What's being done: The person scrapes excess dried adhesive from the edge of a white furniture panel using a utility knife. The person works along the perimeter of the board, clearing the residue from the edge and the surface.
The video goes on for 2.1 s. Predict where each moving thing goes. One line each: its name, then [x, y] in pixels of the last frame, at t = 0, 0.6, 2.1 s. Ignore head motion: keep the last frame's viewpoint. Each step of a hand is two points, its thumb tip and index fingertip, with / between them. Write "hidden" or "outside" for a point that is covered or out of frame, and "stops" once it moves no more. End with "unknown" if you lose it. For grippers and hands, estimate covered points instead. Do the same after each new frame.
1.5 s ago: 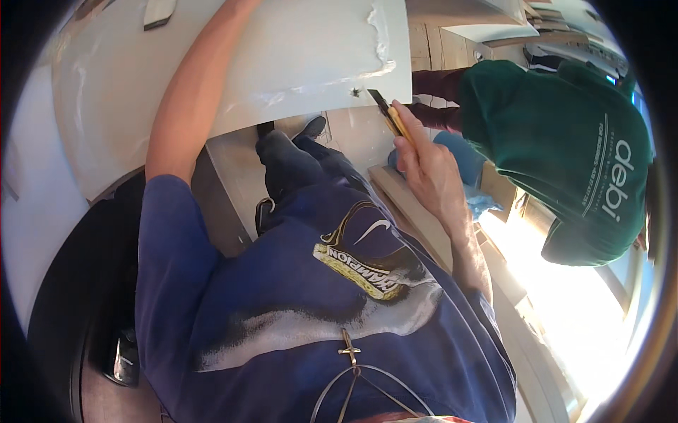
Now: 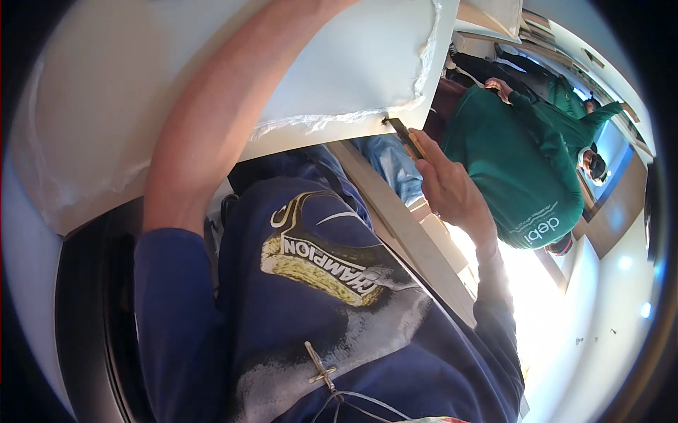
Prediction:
yellow and black utility knife: [408, 140] [407, 150] [394, 152]
right hand: [421, 165]/[417, 134] [415, 176]/[414, 148] [429, 185]/[405, 154]

